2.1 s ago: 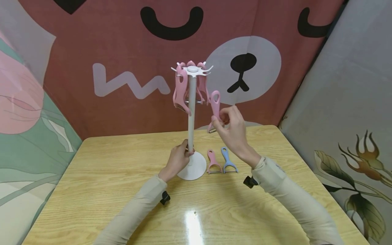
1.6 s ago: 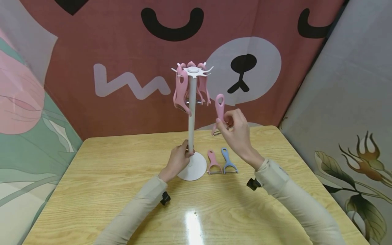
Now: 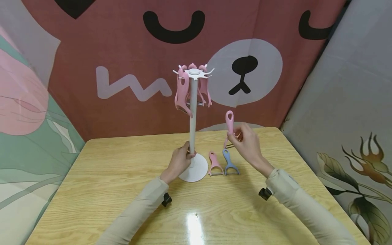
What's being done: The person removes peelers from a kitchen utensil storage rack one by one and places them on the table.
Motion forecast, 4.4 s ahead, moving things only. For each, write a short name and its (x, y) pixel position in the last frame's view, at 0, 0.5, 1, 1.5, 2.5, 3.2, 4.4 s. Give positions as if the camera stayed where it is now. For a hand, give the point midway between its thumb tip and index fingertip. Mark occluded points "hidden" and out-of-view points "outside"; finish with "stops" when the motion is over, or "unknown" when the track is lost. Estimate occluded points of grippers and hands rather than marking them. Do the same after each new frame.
pink peeler: (230, 129) (233, 132) (234, 136) (235, 139) (241, 148) (242, 155) (242, 159)
right hand: (233, 134) (236, 136) (237, 140) (238, 144) (245, 151) (246, 158) (246, 161)

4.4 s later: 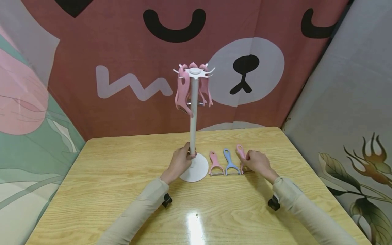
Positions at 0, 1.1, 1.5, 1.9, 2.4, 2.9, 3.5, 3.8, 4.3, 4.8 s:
right hand: (247, 161) (246, 164) (246, 164) (247, 164) (248, 162) (248, 161) (248, 158) (247, 155) (245, 150) (241, 146)

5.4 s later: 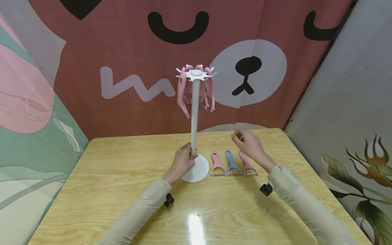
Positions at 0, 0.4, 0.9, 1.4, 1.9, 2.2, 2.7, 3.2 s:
right hand: (234, 136) (232, 127) (229, 117) (224, 106) (219, 96) (217, 93) (216, 93) unknown

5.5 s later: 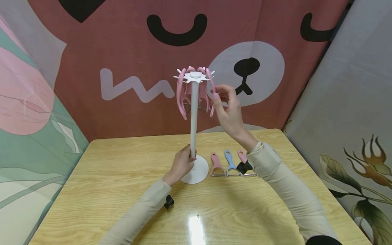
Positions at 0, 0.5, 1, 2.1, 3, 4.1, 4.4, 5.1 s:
pink peeler: (214, 91) (215, 91) (216, 91) (220, 89) (223, 93) (229, 109) (233, 113) (243, 126)
right hand: (217, 93) (218, 92) (219, 91) (224, 89) (227, 93) (232, 106) (236, 111) (246, 123)

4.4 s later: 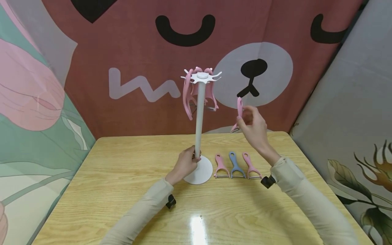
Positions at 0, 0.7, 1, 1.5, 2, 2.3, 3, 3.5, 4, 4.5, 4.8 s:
pink peeler: (239, 114) (249, 127) (254, 133) (257, 139) (259, 144) (261, 148) (261, 155) (264, 161) stops
right hand: (242, 112) (252, 124) (255, 130) (258, 134) (261, 141) (262, 144) (263, 153) (264, 158) (264, 159) (266, 161) (266, 162)

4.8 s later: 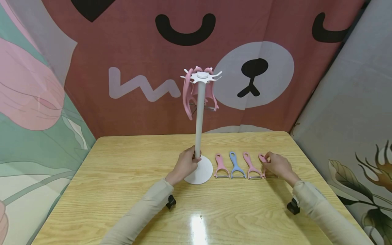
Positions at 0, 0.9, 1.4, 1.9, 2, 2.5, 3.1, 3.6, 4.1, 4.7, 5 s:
left hand: (202, 157) (202, 156) (202, 155) (201, 155) (200, 156) (192, 157) (184, 150) (180, 143) (178, 137) (175, 130) (176, 122)
right hand: (266, 162) (262, 155) (256, 154) (249, 154) (247, 154) (234, 151) (213, 144) (200, 144) (196, 143) stops

